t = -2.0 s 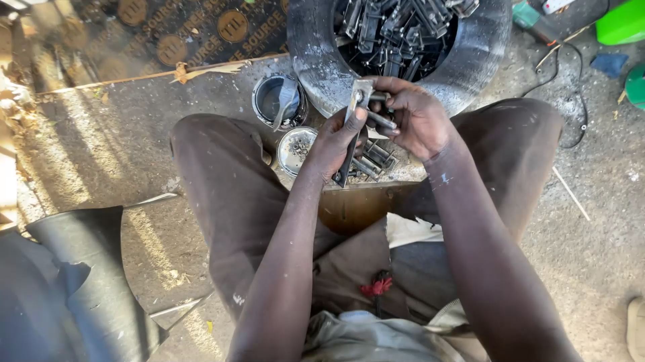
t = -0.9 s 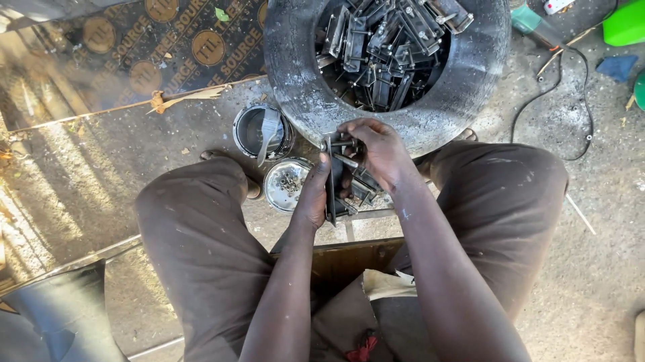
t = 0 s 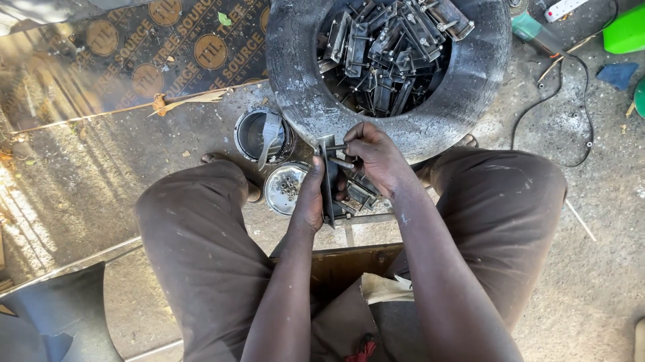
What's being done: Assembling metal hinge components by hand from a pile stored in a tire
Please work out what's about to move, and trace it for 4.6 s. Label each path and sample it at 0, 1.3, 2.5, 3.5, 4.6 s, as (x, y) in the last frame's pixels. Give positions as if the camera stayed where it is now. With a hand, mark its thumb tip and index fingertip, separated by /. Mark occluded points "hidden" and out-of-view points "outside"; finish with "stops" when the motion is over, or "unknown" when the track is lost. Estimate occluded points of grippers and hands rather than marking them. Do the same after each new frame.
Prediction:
metal hinge plate with bolts: (330, 181) hidden (351, 193) (351, 193) hidden
metal hinge plate with bolts: hidden hidden (372, 86) (303, 47) (295, 228)
left hand: (315, 155)/(343, 169) (252, 57)/(251, 65) (275, 48)/(268, 56) outside/(327, 15) (277, 187)/(291, 208)
right hand: (344, 146)/(345, 140) (308, 171)/(309, 179) (369, 86)/(379, 81) (310, 77)/(307, 76) (316, 241)/(315, 227)

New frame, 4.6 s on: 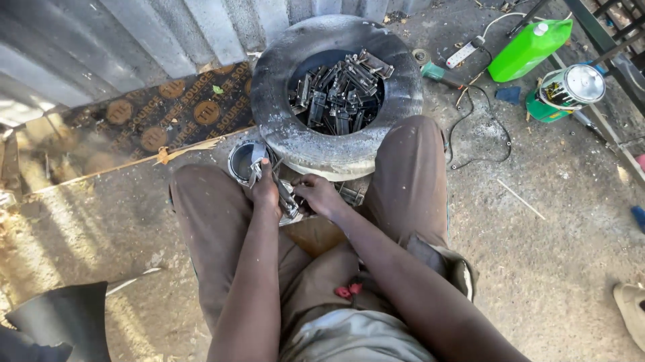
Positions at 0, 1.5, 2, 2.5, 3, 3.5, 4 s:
left hand: (263, 161)/(275, 180) (264, 165)/(261, 182) (266, 163)/(262, 183) (265, 163)/(260, 179) (270, 162)/(266, 179) (268, 161)/(264, 179) (268, 159)/(265, 172)
right hand: (295, 189)/(293, 185) (306, 196)/(294, 189) (301, 193)/(301, 190) (299, 195)/(300, 182) (300, 186)/(306, 195) (299, 194)/(299, 189) (305, 194)/(301, 188)

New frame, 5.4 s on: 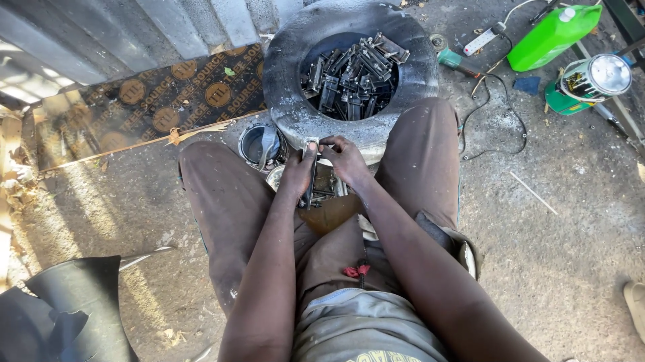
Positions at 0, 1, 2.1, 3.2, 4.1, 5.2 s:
left hand: (317, 140)/(311, 152) (321, 146)/(322, 162) (315, 142)/(321, 155) (307, 142)/(313, 156) (304, 140)/(312, 155) (301, 141)/(308, 154)
right hand: (317, 146)/(318, 143) (328, 142)/(331, 150) (330, 137)/(323, 147) (324, 145)/(326, 144) (324, 144)/(327, 138) (325, 138)/(325, 147)

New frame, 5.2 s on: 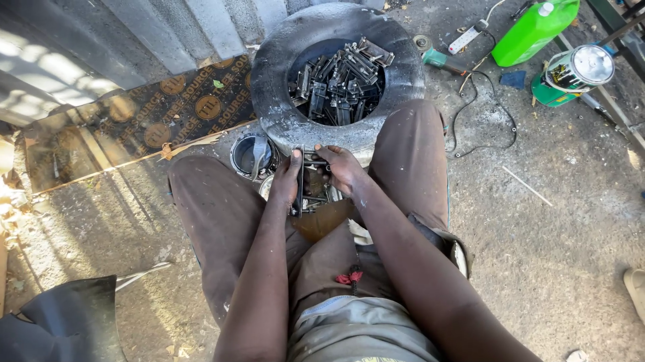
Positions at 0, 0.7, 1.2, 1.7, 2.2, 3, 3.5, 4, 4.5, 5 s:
metal hinge plate with bolts: (300, 183) (282, 172) (272, 169) stops
left hand: (291, 149)/(299, 161) (251, 148)/(289, 151) (235, 156)/(275, 154) (234, 152)/(275, 151) (234, 159)/(273, 154) (238, 155)/(275, 154) (237, 159)/(273, 154) (237, 156)/(275, 154) (237, 156)/(274, 153) (233, 158)/(269, 155)
right hand: (314, 145)/(315, 154) (312, 150)/(312, 158) (299, 167)/(304, 178) (294, 172)/(296, 176) (298, 184)/(295, 173) (296, 174)/(300, 174) (303, 178)/(298, 167) (296, 175)/(298, 173) stops

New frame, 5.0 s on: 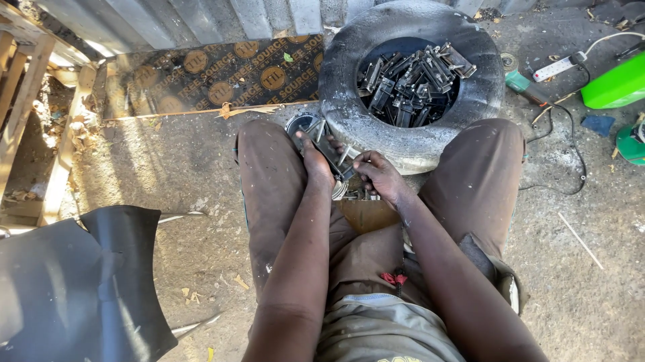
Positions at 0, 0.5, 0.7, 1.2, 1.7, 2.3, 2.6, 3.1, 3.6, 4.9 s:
metal hinge plate with bolts: (331, 151) (329, 152) (333, 153) (332, 152) (329, 151) (333, 152) (333, 152) (334, 153) (335, 152) (361, 163)
left hand: (298, 133)/(332, 138) (299, 131)/(334, 137) (302, 132)/(338, 138) (300, 131)/(337, 137) (296, 132)/(333, 138) (301, 130)/(338, 137) (304, 129)/(340, 137) (305, 128)/(340, 136) (302, 129)/(337, 137) (366, 146)/(348, 156)
right hand: (354, 164)/(357, 162) (354, 167)/(354, 163) (354, 163)/(355, 165) (357, 161)/(356, 159) (357, 166)/(352, 159) (358, 160)/(354, 159) (356, 159)/(356, 161) (356, 164)/(359, 162) (355, 168)/(358, 164) (393, 125)/(389, 128)

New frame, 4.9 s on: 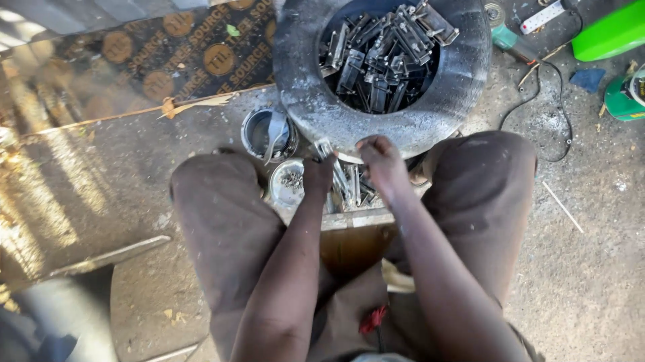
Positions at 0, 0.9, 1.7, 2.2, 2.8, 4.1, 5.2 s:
metal hinge plate with bolts: (334, 171) (346, 180) (346, 180) (346, 180) (346, 180) hidden hidden
metal hinge plate with bolts: (379, 95) (379, 95) (379, 95) (379, 107) (390, 30) (309, 185) (308, 188)
left hand: (337, 151)/(318, 160) (275, 54)/(273, 66) (307, 48)/(301, 50) (319, 64)/(310, 65) (318, 74)/(310, 81) (281, 160)/(315, 167) (278, 161)/(309, 172)
right hand: (363, 146)/(359, 147) (303, 166)/(303, 173) (340, 104)/(336, 106) (365, 117)/(369, 117) (393, 36)/(397, 39) (341, 183)/(343, 199) (333, 202)/(342, 192)

